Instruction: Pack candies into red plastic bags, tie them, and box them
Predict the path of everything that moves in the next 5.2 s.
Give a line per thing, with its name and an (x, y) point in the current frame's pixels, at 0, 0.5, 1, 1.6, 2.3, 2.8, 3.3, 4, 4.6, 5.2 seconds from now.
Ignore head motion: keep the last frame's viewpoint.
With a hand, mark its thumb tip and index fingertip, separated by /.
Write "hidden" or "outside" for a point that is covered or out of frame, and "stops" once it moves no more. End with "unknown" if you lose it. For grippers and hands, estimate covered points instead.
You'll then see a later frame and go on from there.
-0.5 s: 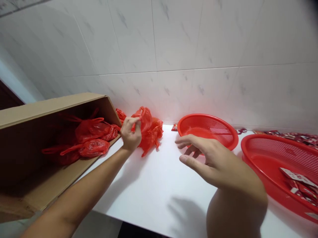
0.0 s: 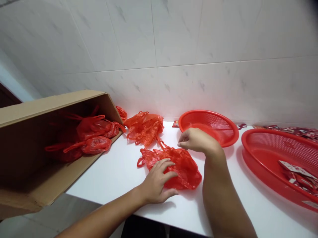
red plastic bag: (179, 165) (187, 171) (243, 135) (203, 142) (186, 161) (184, 159) (186, 168) (192, 175) (188, 175) (197, 179)
crinkled red plastic bag: (158, 161) (161, 168) (154, 160) (140, 130) (143, 127) stops
large red colander: (284, 167) (284, 167) (284, 167) (284, 167) (284, 167) (284, 167) (284, 167) (284, 167) (284, 167) (308, 162)
left hand: (178, 194)/(177, 177) (182, 214)/(186, 185) (157, 186)/(163, 172) (150, 129)/(150, 127) (203, 193)/(210, 196) (170, 177)/(171, 161) (168, 184)/(173, 172) (186, 184)/(189, 164) (178, 189)/(183, 162) (180, 184)/(186, 168)
right hand: (182, 146)/(180, 146) (186, 161)/(185, 156) (244, 144)/(240, 134) (204, 151)/(207, 143) (196, 158)/(199, 162) (209, 149)/(207, 151) (187, 175)/(189, 179) (207, 197)/(192, 169) (190, 184)/(192, 167) outside

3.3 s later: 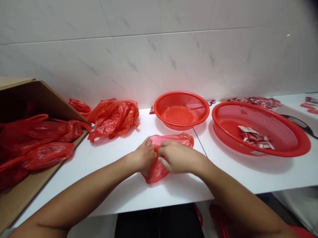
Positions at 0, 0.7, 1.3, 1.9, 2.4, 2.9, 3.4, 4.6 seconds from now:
red plastic bag: (164, 157) (172, 161) (168, 162) (176, 164) (179, 168) (175, 170) (175, 170) (175, 166)
large red colander: (260, 130) (260, 130) (260, 130) (255, 127) (219, 129) (197, 103) (200, 112) (259, 136)
bunch of wrapped candies: (255, 138) (255, 138) (255, 138) (255, 138) (218, 142) (198, 125) (174, 162) (173, 163)
left hand: (149, 177)/(154, 163) (166, 172)/(167, 152) (160, 179)/(162, 151) (161, 173)/(165, 156) (161, 175)/(167, 159) (156, 169)/(163, 162) (156, 168)/(159, 166) (159, 152)/(156, 148)
right hand: (165, 165)/(167, 168) (187, 175)/(172, 154) (170, 171)/(171, 154) (274, 152)/(262, 147) (240, 171)/(227, 165) (201, 158)/(206, 167) (204, 161)/(204, 162) (196, 161)/(202, 167)

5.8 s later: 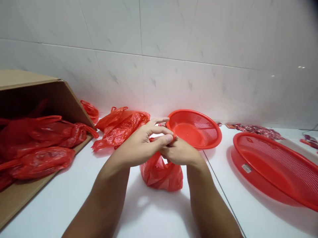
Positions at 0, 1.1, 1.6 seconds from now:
red plastic bag: (161, 172) (157, 170) (167, 156)
left hand: (171, 136)/(173, 141) (168, 127)/(171, 132) (168, 133)/(158, 136)
right hand: (152, 146)/(155, 149) (175, 141)/(161, 143) (172, 131)/(165, 135)

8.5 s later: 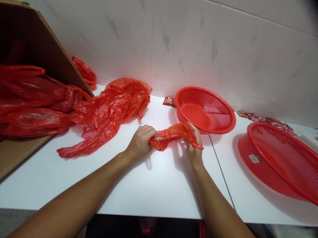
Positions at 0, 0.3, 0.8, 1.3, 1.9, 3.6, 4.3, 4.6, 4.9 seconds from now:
red plastic bag: (173, 136) (169, 136) (162, 140) (160, 138) (162, 141) (179, 153) (181, 159) (174, 165) (169, 151)
large red colander: (282, 161) (282, 161) (282, 161) (282, 161) (282, 161) (295, 168) (278, 130) (191, 115) (181, 83)
bunch of wrapped candies: hidden hidden hidden hidden hidden (282, 166) (271, 146) (206, 132) (190, 104)
left hand: (160, 138)/(154, 143) (156, 135)/(151, 140) (130, 118)/(118, 111) (116, 114)/(123, 117) (155, 148)/(153, 135) (163, 166)/(169, 142) (159, 170)/(173, 151) (156, 165)/(170, 148) (152, 157)/(165, 138)
right hand: (183, 136)/(189, 122) (176, 138)/(184, 125) (185, 136)/(181, 135) (185, 136)/(183, 129) (186, 136)/(185, 126) outside/(308, 190) (294, 192)/(275, 173) (218, 160)/(207, 157) (196, 134)/(199, 133)

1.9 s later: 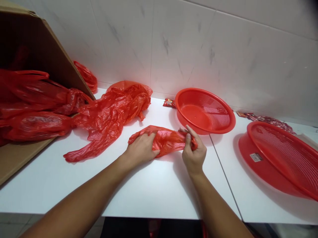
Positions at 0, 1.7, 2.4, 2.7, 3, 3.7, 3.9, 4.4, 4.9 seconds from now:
red plastic bag: (164, 141) (181, 152) (183, 159) (176, 165) (171, 151) (170, 147) (170, 145) (168, 137) (165, 135)
large red colander: (282, 159) (297, 165) (278, 127) (192, 115) (181, 84) (161, 100) (196, 90) (300, 135) (291, 160)
bunch of wrapped candies: hidden (284, 164) (271, 142) (207, 130) (191, 103) (171, 139) stops
left hand: (157, 148)/(155, 136) (166, 166)/(171, 142) (162, 170)/(175, 151) (158, 165)/(172, 148) (154, 158)/(166, 138) unknown
right hand: (188, 136)/(186, 125) outside/(312, 187) (296, 187)/(277, 169) (220, 158)/(209, 155) (197, 133)/(200, 132) (194, 135)/(195, 128) (207, 133)/(207, 128) (252, 140)/(247, 139) (251, 135)/(246, 141)

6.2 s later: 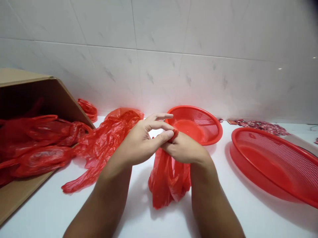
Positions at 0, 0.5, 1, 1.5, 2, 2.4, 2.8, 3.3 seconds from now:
red plastic bag: (169, 175) (170, 157) (180, 163) (183, 163) (170, 160) (158, 143) (166, 147) (163, 150)
left hand: (174, 131)/(174, 139) (168, 132)/(164, 135) (183, 144)/(187, 127) (187, 140)/(189, 129) (187, 131)/(185, 126) (161, 114)/(155, 123) (150, 119)/(146, 127) (167, 120)/(168, 124)
right hand: (155, 142)/(156, 149) (168, 118)/(164, 131) (187, 141)/(179, 142) (195, 136)/(183, 139) (182, 124)/(171, 127) (172, 124)/(158, 115) (208, 113)/(197, 130) (163, 134)/(166, 147)

